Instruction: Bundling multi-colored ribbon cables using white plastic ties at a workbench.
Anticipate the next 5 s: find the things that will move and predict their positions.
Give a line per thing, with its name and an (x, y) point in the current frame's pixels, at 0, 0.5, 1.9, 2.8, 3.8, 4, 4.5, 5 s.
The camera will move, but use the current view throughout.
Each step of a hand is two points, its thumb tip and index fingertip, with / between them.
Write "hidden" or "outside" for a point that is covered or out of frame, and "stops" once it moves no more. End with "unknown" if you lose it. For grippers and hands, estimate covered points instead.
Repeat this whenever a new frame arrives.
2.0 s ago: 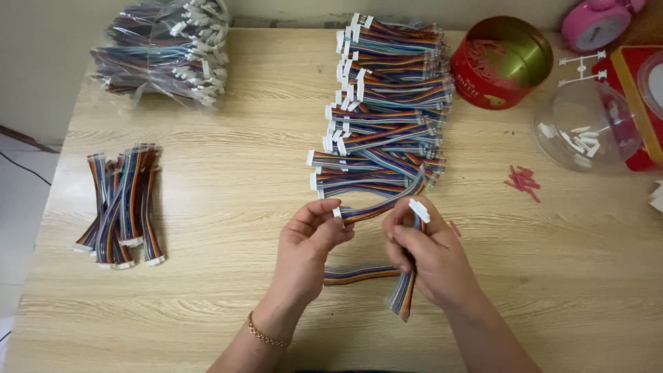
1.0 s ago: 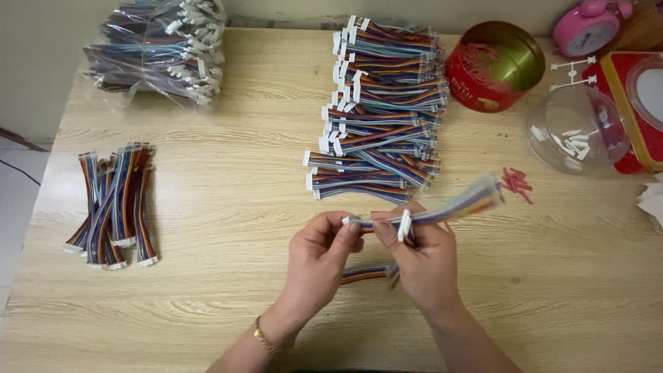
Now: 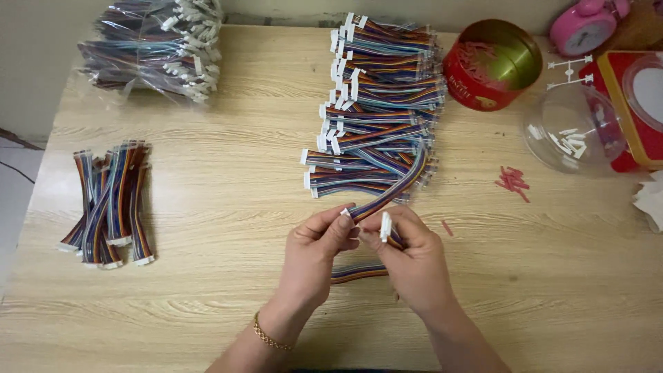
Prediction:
multi-colored ribbon cable with white connector: (396, 191) (406, 186) (416, 217) (421, 230) (426, 227) (428, 222) (429, 234) (426, 236)
multi-colored ribbon cable with white connector: (394, 240) (383, 241) (386, 249) (382, 248) (386, 244) (385, 246) (383, 247) (381, 249)
left hand: (345, 219)/(353, 209) (347, 222)/(354, 207) (352, 230)/(364, 229) (356, 235)/(365, 229) (358, 232)/(368, 222) (357, 235)/(367, 223) (359, 229)/(368, 221) (359, 229)/(366, 222)
right hand: (364, 234)/(366, 225) (367, 236)/(361, 214) (378, 253)/(361, 220) (381, 259)/(359, 221) (376, 257)/(361, 219) (385, 258)/(361, 221) (374, 256)/(367, 218) (374, 260)/(359, 220)

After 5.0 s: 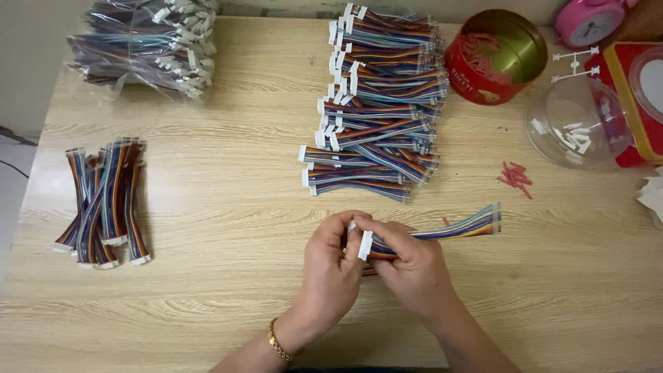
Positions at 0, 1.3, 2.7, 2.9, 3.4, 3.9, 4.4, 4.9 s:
multi-colored ribbon cable with white connector: (429, 234) (416, 216) (423, 223) (424, 223) (420, 221) (371, 240) (372, 243) (372, 235)
multi-colored ribbon cable with white connector: (382, 248) (401, 247) (430, 250) (439, 252) (435, 250) (427, 249) (409, 250) (406, 238)
small red plastic strip: hidden (352, 225) (367, 236) (368, 238) (369, 241) (370, 244) (370, 248) (371, 241)
left hand: (360, 227)/(368, 220) (343, 221)/(355, 217) (358, 234)/(370, 228) (359, 234)/(370, 229) (362, 240)/(371, 235) (363, 244)/(374, 239) (361, 240)/(374, 237) (355, 236)/(367, 234)
right hand: (376, 258)/(360, 219) (380, 253)/(392, 209) (379, 246)/(398, 252) (381, 248)/(398, 250) (378, 245)/(397, 251) (380, 246)/(390, 246) (383, 249)/(388, 252) (386, 244)/(386, 237)

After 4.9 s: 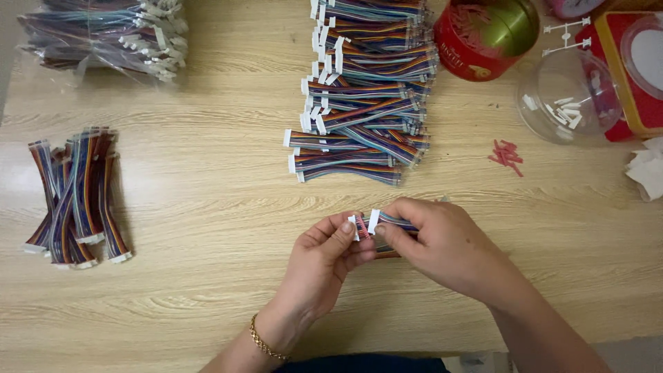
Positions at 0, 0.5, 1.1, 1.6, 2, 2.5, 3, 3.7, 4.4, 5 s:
multi-colored ribbon cable with white connector: (364, 222) (361, 226) (360, 228) (365, 222) (351, 231) (354, 233) (354, 231) (364, 229) (362, 228) (354, 237)
multi-colored ribbon cable with white connector: (400, 224) (392, 231) (389, 235) (387, 242) (382, 252) (380, 252) (378, 250) (385, 245) (385, 246) (381, 261)
left hand: (346, 223)/(359, 220) (346, 224)/(360, 221) (347, 223)/(361, 219) (347, 225)/(359, 217) (353, 237)/(351, 214) (350, 235)/(344, 210) (349, 231)/(342, 205) (348, 232)/(359, 223) (348, 234)/(359, 223) (356, 243)/(357, 238)
right hand: (379, 230)/(378, 223) (378, 247)/(360, 213) (369, 251)/(351, 214) (372, 261)/(360, 212) (370, 268)/(356, 226) (362, 266)/(354, 223) (362, 261)/(353, 222) (363, 257)/(357, 217) (371, 260)/(359, 220) (371, 269)/(357, 230)

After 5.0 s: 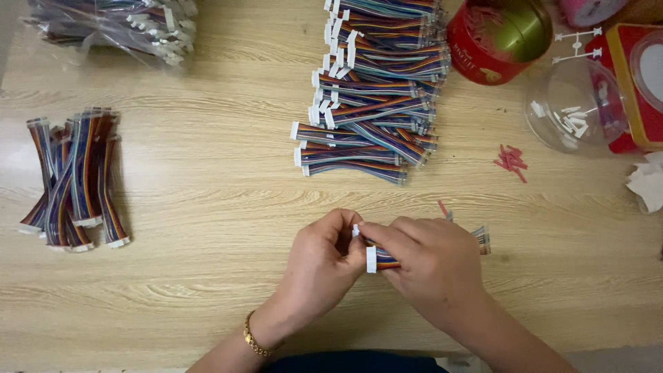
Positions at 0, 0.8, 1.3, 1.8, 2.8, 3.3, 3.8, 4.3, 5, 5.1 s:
multi-colored ribbon cable with white connector: (362, 234) (355, 233) (357, 229) (361, 224) (357, 228) (381, 196) (360, 224) (356, 226) (362, 233) (362, 232)
multi-colored ribbon cable with white connector: (388, 259) (382, 257) (384, 255) (388, 239) (426, 238) (378, 232) (396, 229) (387, 232) (393, 238) (392, 236)
small red plastic strip: hidden hidden hidden hidden hidden hidden (353, 225) (356, 230) (360, 237) (358, 236)
left hand: (363, 240)/(364, 235) (357, 237)/(362, 234) (360, 233)/(365, 230) (352, 226)/(363, 220) (352, 231)/(362, 225) (355, 233)/(364, 227) (340, 221)/(351, 214) (345, 225)/(353, 220) (347, 230)/(358, 225) (347, 230)/(359, 225)
right hand: (378, 267)/(367, 227) (372, 269)/(362, 230) (373, 263)/(363, 223) (377, 255)/(362, 215) (372, 236)/(389, 238) (371, 239)/(387, 241) (377, 232)/(395, 234) (369, 237)/(392, 241) (366, 254)/(355, 215) (368, 254)/(354, 217)

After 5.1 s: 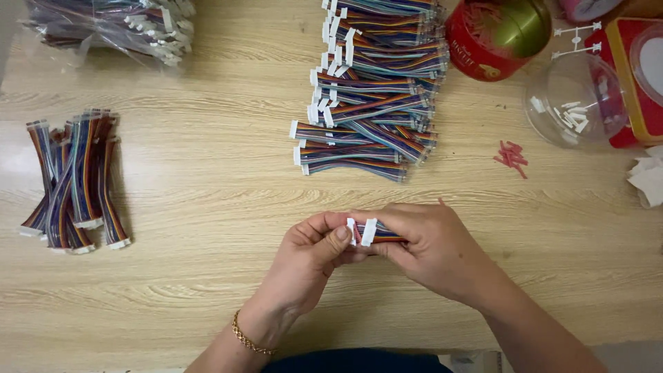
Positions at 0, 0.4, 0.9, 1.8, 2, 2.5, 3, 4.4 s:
multi-colored ribbon cable with white connector: (359, 230) (359, 230) (360, 228) (359, 229) (358, 228) (354, 214) (362, 226) (395, 210)
multi-colored ribbon cable with white connector: (390, 233) (387, 237) (389, 240) (394, 225) (392, 226) (386, 233) (397, 231) (480, 195)
small red plastic strip: (356, 234) (356, 235) (358, 235) (357, 235) (355, 234) (354, 222) hidden (455, 208)
left hand: (345, 228)/(357, 223) (343, 226)/(355, 221) (346, 227)/(357, 220) (344, 229)/(355, 222) (344, 227)/(354, 222) (339, 217)/(347, 214) (351, 231)/(360, 222) (336, 218)/(344, 214)
right hand: (366, 252)/(351, 214) (363, 251)/(350, 213) (372, 255)/(350, 211) (368, 242)/(360, 221) (368, 241)/(360, 222) (356, 251)/(362, 212) (375, 242)/(370, 221) (461, 198)/(470, 178)

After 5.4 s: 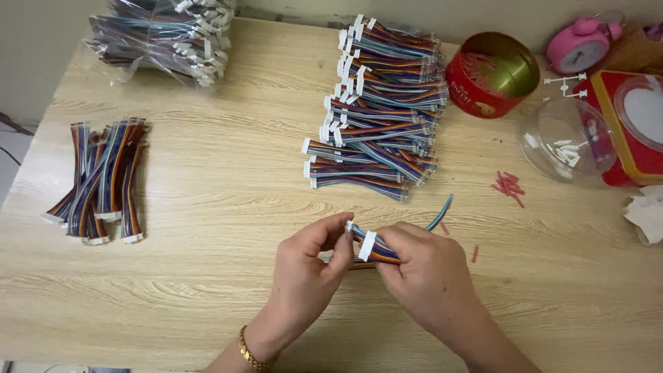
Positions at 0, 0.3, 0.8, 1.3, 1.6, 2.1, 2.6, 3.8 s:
multi-colored ribbon cable with white connector: (399, 237) (395, 239) (394, 239) (387, 236) (343, 239) (357, 241) (378, 236) (411, 240)
multi-colored ribbon cable with white connector: (385, 252) (386, 251) (382, 257) (371, 248) (467, 256) (455, 225) (506, 233) (359, 269)
left hand: (349, 234)/(351, 215) (351, 238)/(351, 222) (354, 238)/(353, 225) (343, 231)/(342, 212) (298, 224)/(300, 214) (314, 227)/(316, 217) (333, 225)/(332, 213) (345, 238)/(343, 228)
right hand: (376, 257)/(376, 240) (385, 260)/(363, 229) (382, 265)/(365, 237) (375, 256)/(354, 228) (458, 267)/(442, 235) (443, 227)/(455, 224) (484, 231)/(494, 227) (364, 265)/(344, 231)

